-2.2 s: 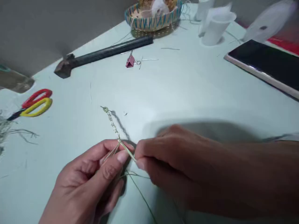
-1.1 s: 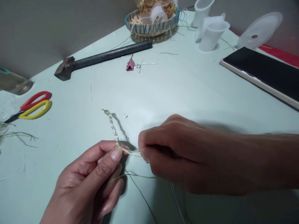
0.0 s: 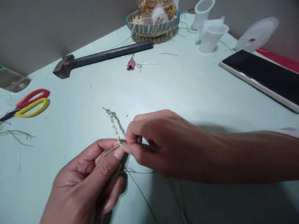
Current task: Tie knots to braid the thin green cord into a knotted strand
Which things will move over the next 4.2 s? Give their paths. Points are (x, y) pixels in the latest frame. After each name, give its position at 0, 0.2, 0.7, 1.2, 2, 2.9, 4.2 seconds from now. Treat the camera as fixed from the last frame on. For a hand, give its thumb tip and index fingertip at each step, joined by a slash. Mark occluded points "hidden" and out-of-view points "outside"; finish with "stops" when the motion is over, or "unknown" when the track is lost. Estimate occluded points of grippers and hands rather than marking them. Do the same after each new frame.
left hand: (129, 147)/(125, 143) (129, 150)/(126, 149) (125, 151)/(121, 147) (125, 150)/(119, 141) (131, 146)/(123, 146) (130, 145)/(128, 139) unknown
right hand: (136, 145)/(138, 153) (137, 144)/(141, 153) (140, 144)/(137, 155) (142, 148)/(143, 158) (139, 146)/(140, 155) (141, 143)/(143, 149) (141, 144)/(137, 150)

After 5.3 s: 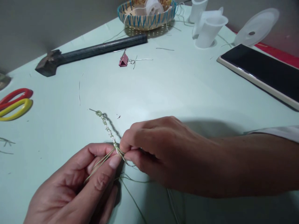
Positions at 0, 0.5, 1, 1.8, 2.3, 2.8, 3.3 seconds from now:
green and white knotted cord strand: (109, 132) (110, 132) (110, 132) (110, 133) (109, 134) (99, 151) (107, 157)
right hand: (133, 151)/(128, 157) (134, 154)/(125, 161) (134, 156)/(130, 160) (136, 155)/(134, 160) (135, 157)/(134, 162) unknown

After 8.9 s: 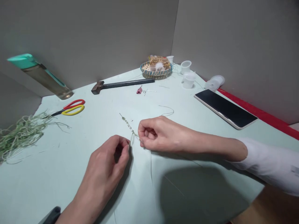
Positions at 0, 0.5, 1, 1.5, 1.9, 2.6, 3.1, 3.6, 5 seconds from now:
left hand: (129, 146)/(129, 150) (130, 139)/(130, 139) (129, 140)/(129, 148) (132, 142)/(130, 149) (132, 139)/(131, 144) (127, 141)/(129, 144) (125, 140)/(127, 145) (129, 141)/(129, 145) (129, 138)/(126, 147)
right hand: (146, 141)/(144, 143) (147, 135)/(141, 135) (144, 138)/(140, 143) (139, 145)/(135, 151) (145, 151)/(138, 152) (139, 146)/(134, 153) (136, 150)/(142, 156) (138, 154)/(144, 159) (130, 139)/(135, 142)

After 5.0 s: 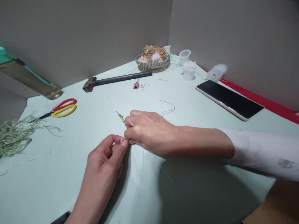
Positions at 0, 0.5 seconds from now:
right hand: (130, 139)/(136, 142) (132, 138)/(128, 142)

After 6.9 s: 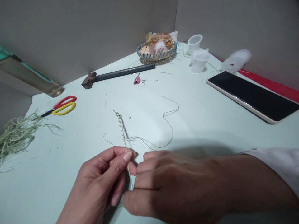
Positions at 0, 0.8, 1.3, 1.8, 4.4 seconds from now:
green and white knotted cord strand: (122, 131) (123, 135) (124, 138) (123, 141) (121, 131)
right hand: (143, 204)/(139, 206) (145, 133)/(146, 132) (108, 126)/(108, 134) (99, 131)/(94, 136) (139, 199)/(141, 200)

